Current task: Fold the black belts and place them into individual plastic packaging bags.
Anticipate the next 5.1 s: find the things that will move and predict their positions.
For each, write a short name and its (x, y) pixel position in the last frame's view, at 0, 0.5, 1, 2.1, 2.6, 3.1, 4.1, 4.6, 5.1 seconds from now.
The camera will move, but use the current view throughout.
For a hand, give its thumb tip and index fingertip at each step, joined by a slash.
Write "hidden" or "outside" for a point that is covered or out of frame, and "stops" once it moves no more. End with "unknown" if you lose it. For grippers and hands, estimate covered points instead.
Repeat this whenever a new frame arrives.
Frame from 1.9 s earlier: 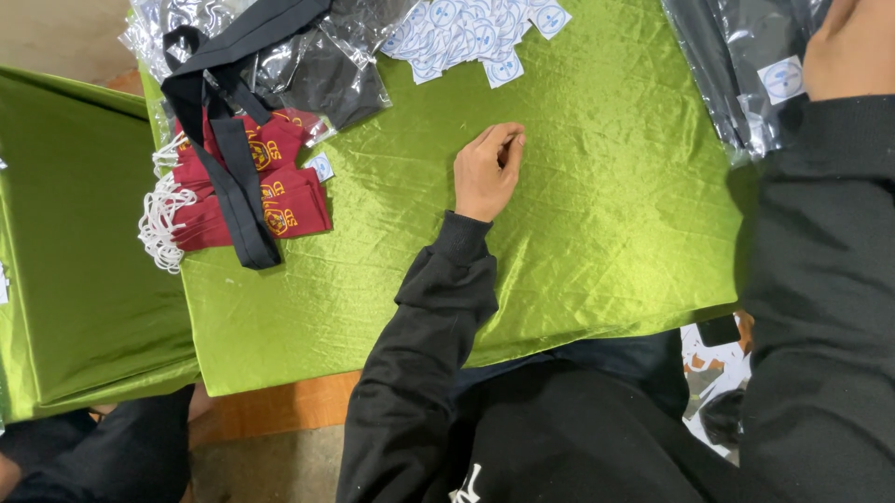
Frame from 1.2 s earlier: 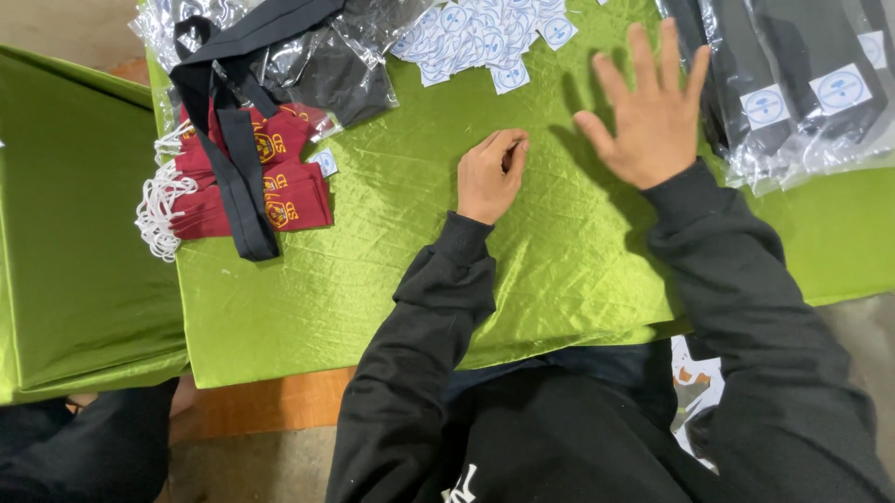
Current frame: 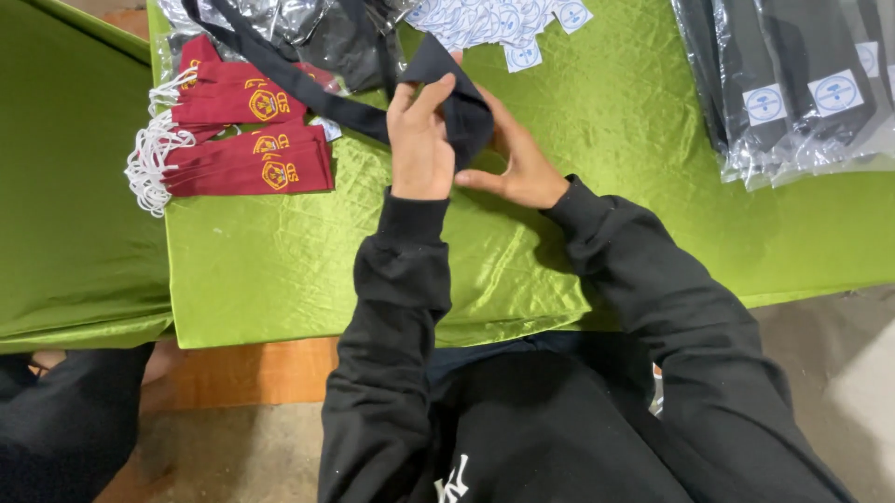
black necktie-shaped fabric belt: (399, 119) (443, 112) (412, 110) (411, 105) (409, 106) (401, 120) (391, 106) (396, 106) (399, 105)
left hand: (443, 79)/(426, 68) (306, 88)/(259, 101) (536, 140)/(531, 177) (405, 104)/(407, 92) (512, 136)/(518, 121) (405, 111)/(432, 91) outside/(586, 478) unknown
right hand: (465, 176)/(470, 87) (604, 118)/(589, 96) (571, 112)/(566, 83) (559, 160)/(546, 146) (545, 129)/(538, 135) (572, 142)/(570, 138) (544, 113)/(548, 123) stops

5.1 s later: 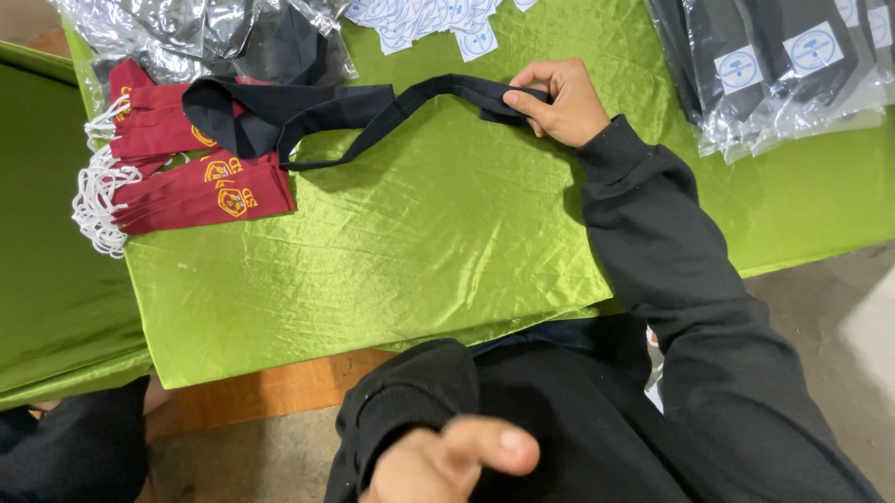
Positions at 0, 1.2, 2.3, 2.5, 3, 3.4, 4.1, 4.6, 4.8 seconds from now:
black necktie-shaped fabric belt: (343, 108) (354, 119) (353, 114) (360, 115) (358, 115) (367, 115) (387, 141) (407, 159) (419, 152)
left hand: outside (439, 116)/(452, 73) (469, 113)/(469, 95) (478, 116)/(451, 80) (435, 108)/(450, 85) (479, 118)/(478, 95) (469, 116)/(479, 105) stops
right hand: (504, 93)/(510, 103) (517, 95)/(529, 124) (548, 56)/(517, 104) (510, 89)/(504, 114) (519, 94)/(495, 78) (511, 94)/(515, 120) (515, 88)/(520, 133) (507, 94)/(513, 122) (501, 104)/(503, 125)

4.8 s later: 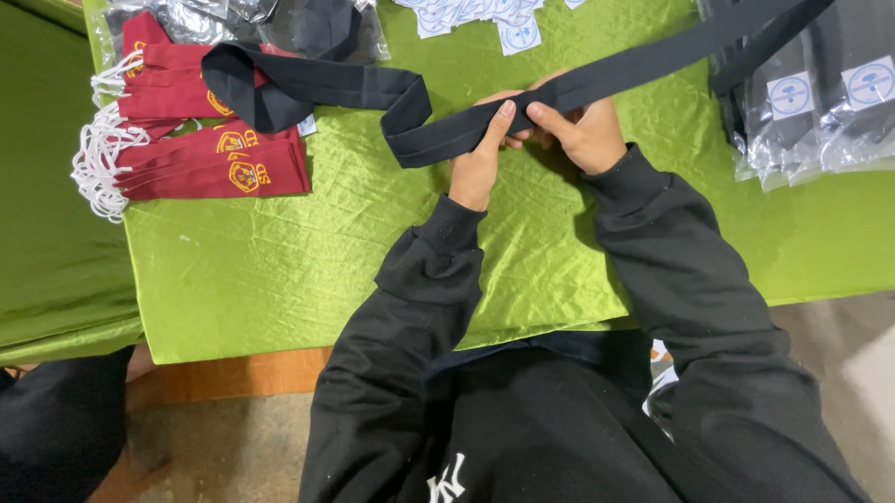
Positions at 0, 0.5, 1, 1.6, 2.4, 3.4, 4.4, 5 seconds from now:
black necktie-shaped fabric belt: (447, 137) (454, 138) (471, 132) (476, 131) (490, 122) (529, 101) (570, 100) (581, 99)
left hand: (509, 106)/(519, 98) (517, 114)/(525, 100) (513, 110)/(520, 94) (506, 109)/(516, 97) (506, 113)/(511, 96) (487, 98)/(480, 68) (505, 110)/(504, 83) (504, 106)/(508, 89)
right hand: (539, 96)/(536, 118) (536, 98)/(537, 107) (532, 104)/(540, 127) (529, 111)/(539, 136) (533, 110)/(529, 138) (566, 83)/(543, 125) (539, 106)/(534, 128) (545, 93)/(540, 112)

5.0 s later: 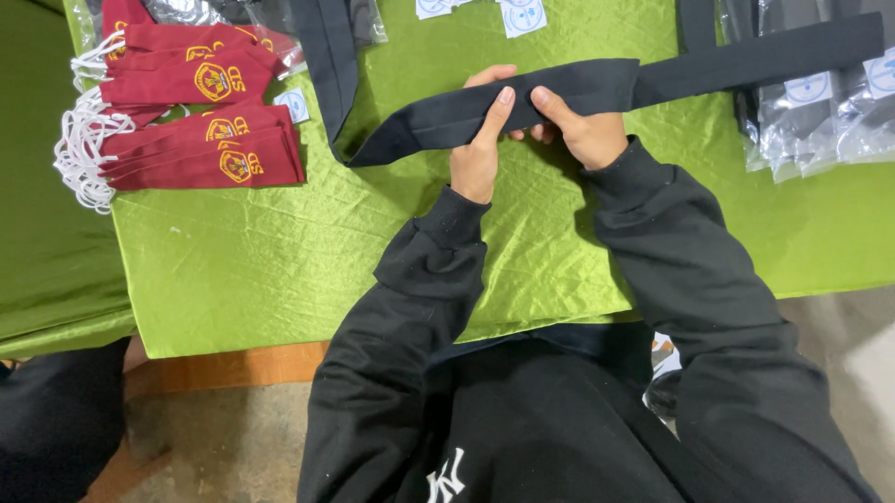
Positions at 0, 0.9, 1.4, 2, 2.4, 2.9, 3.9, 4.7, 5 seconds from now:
black necktie-shaped fabric belt: (587, 84) (617, 82) (614, 80) (611, 58) (611, 59) (618, 68) (610, 68) (630, 61) (558, 53)
left hand: (507, 92)/(511, 73) (505, 95)/(517, 83) (519, 105)/(521, 81) (522, 124)/(532, 118) (540, 123)/(522, 115) (493, 93)/(479, 44) (516, 100)/(510, 65) (515, 101)/(507, 87) (551, 124)/(561, 148)
right hand: (549, 78)/(544, 97) (563, 69)/(555, 108) (538, 84)/(538, 98) (535, 92)/(535, 101) (569, 86)/(550, 38) (558, 88)/(541, 76) (566, 65)/(553, 88) (555, 72)/(565, 83) (546, 85)/(523, 92)

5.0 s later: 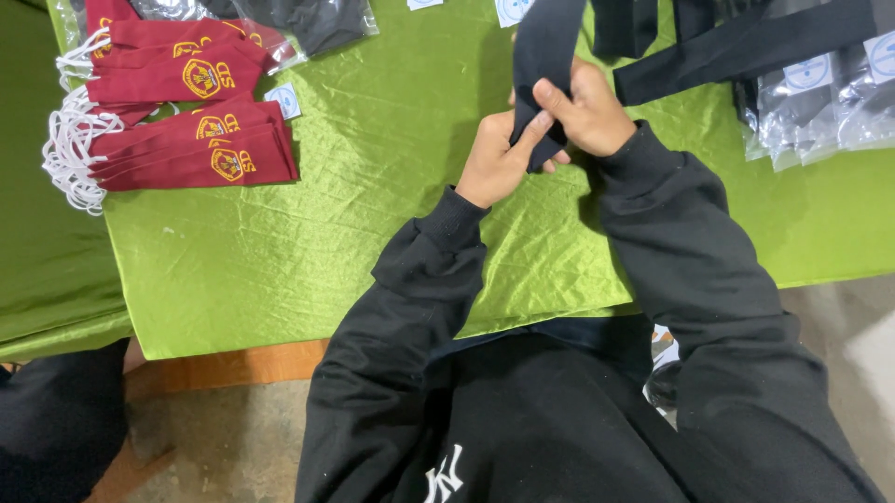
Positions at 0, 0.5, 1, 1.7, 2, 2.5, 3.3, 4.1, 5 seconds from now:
black necktie-shaped fabric belt: (552, 42) (501, 52) (509, 52) (537, 52) (536, 60) (497, 66) (550, 64) (519, 52) (550, 83)
left hand: (547, 115)/(558, 140) (493, 86)/(532, 76) (509, 88)/(544, 83) (545, 127)/(540, 73) (539, 121)/(518, 143) (470, 87)/(471, 71) (536, 121)/(538, 108) (497, 98)/(520, 89) (544, 121)/(538, 148)
right hand: (541, 75)/(518, 83) (527, 83)/(519, 55) (524, 91)/(522, 76) (596, 75)/(557, 81) (564, 106)/(545, 7) (510, 139)/(483, 129) (554, 65)/(544, 33) (506, 109)/(518, 84) (543, 63)/(539, 77)

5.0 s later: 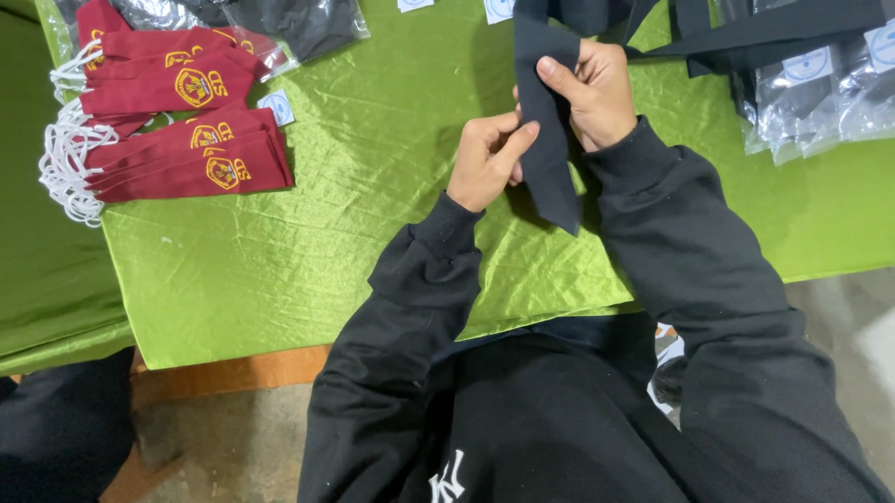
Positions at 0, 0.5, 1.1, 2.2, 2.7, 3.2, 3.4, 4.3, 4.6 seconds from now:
black necktie-shaped fabric belt: (543, 84) (526, 86) (521, 55) (555, 103) (541, 108) (560, 94) (559, 113) (403, 204) (490, 147)
left hand: (538, 122)/(533, 149) (530, 115)/(529, 106) (435, 76)/(430, 83) (520, 135)/(523, 154) (499, 140)/(482, 153) (539, 123)/(515, 68) (498, 138)/(534, 118) (308, 229)/(320, 230) (293, 250)/(304, 256)
right hand: (535, 64)/(532, 78) (523, 79)/(521, 77) (561, 41)/(564, 64) (564, 51)/(564, 33) (573, 57)/(575, 61) (520, 86)/(539, 42) (584, 32)/(563, 57) (418, 134)/(409, 128) (589, 40)/(595, 42)

